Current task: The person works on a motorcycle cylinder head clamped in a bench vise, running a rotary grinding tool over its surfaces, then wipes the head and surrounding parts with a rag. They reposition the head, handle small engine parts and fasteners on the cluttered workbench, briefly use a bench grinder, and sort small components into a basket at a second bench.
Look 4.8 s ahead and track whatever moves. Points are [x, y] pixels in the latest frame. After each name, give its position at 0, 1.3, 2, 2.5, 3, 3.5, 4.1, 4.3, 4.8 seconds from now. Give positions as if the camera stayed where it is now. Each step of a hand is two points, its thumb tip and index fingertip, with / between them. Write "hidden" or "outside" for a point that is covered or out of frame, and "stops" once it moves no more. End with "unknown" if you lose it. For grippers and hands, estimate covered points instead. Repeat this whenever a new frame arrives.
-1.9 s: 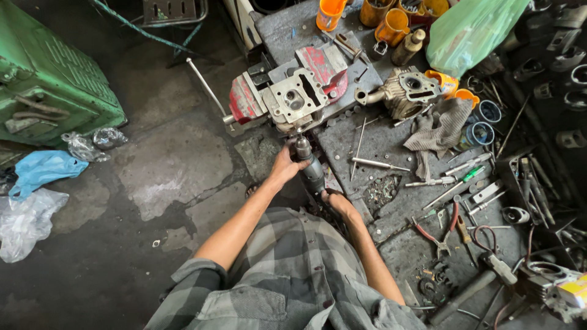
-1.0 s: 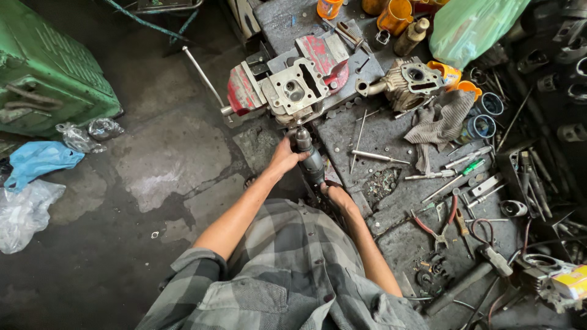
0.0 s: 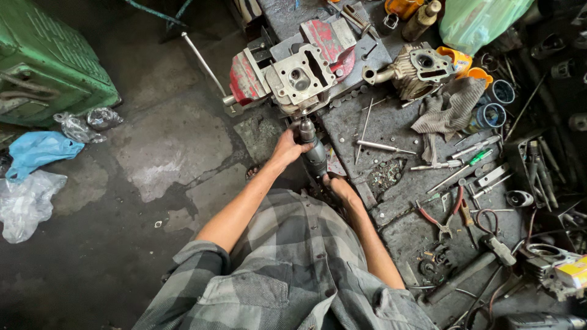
grey electric drill: [315, 151] [315, 152] [315, 154] [315, 154] [317, 153] [316, 154] [318, 171] [334, 187] [379, 207]
left hand: [315, 146]/[307, 127] [315, 146]/[304, 121] [314, 147]/[302, 123] [316, 148]/[306, 124] [316, 147]/[304, 123] [316, 148]/[305, 124] [316, 165]/[303, 133] [320, 192]/[328, 156] [294, 170]/[299, 158]
right hand: [321, 173]/[317, 172] [323, 175]/[322, 171] [322, 177]/[320, 177] [323, 176]/[321, 177] [325, 176]/[324, 174] [324, 176]/[325, 174] [316, 203]/[320, 188] [326, 222]/[326, 200] [341, 238]/[350, 230]

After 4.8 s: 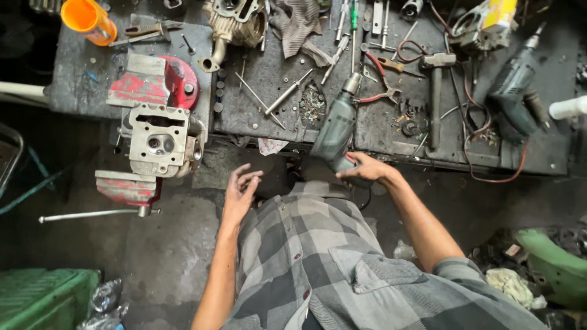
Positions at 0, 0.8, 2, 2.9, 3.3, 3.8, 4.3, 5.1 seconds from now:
grey electric drill: [336, 130] [341, 104] stops
left hand: [255, 180]/[248, 167] [222, 156]/[224, 148] [231, 145]/[238, 134] [233, 148]/[240, 135] [235, 146]/[237, 132] [241, 155]/[245, 141] [243, 147]/[244, 137] [222, 192]/[229, 184]
right hand: [339, 177]/[339, 163] [267, 128]/[269, 118] [220, 139]/[228, 110] [222, 140]/[225, 119] [217, 147]/[225, 108] [230, 116]/[237, 92] [220, 119]/[234, 89] [243, 146]/[238, 146]

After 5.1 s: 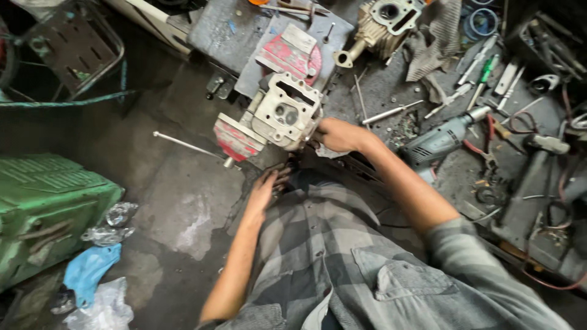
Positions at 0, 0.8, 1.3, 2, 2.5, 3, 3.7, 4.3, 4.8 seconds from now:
grey waffle-weave rag: [433, 41] [433, 41] [433, 41] [433, 41] [472, 29] [393, 147] [432, 156] [489, 180] [368, 141]
steel engine valve: hidden hidden [282, 116] [188, 104] [156, 195] [352, 147] [422, 164] [401, 160] [383, 157]
left hand: [275, 171]/[282, 166] [287, 197]/[296, 186] [277, 131]/[285, 109] [169, 158]/[194, 131] [127, 206]/[140, 174] [324, 157]/[327, 142] [382, 171]/[393, 138] [338, 221]/[337, 206] [373, 191]/[378, 176]
right hand: [316, 139]/[310, 137] [349, 109]/[350, 100] [324, 123]/[304, 116] [330, 110]/[328, 99] [523, 23]/[519, 19] [372, 136]/[369, 123] [415, 152]/[407, 120] [581, 161]/outside [360, 181]/[380, 152]

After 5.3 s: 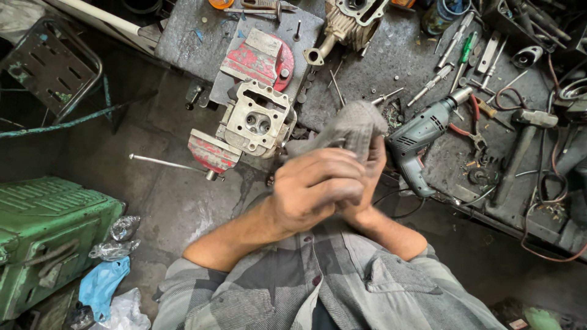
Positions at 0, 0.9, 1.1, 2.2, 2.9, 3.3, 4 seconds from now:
grey waffle-weave rag: [353, 131] [359, 157] [357, 159] [347, 132] [371, 175] [370, 188] [292, 127]
steel engine valve: [346, 153] [338, 136] [335, 136] [342, 139] [255, 33] [258, 38] [258, 38]
left hand: [345, 196]/[359, 185] [341, 174]/[347, 169] [340, 188]/[351, 175] [339, 174]/[356, 171] [259, 31]/outside [288, 191]/[294, 175] [326, 178]/[326, 167]
right hand: [351, 153]/[364, 120] [351, 158]/[349, 149] [344, 173]/[347, 168] [324, 157]/[317, 145] [386, 167]/[376, 153] [445, 173]/[435, 151] [280, 159]/[278, 136]

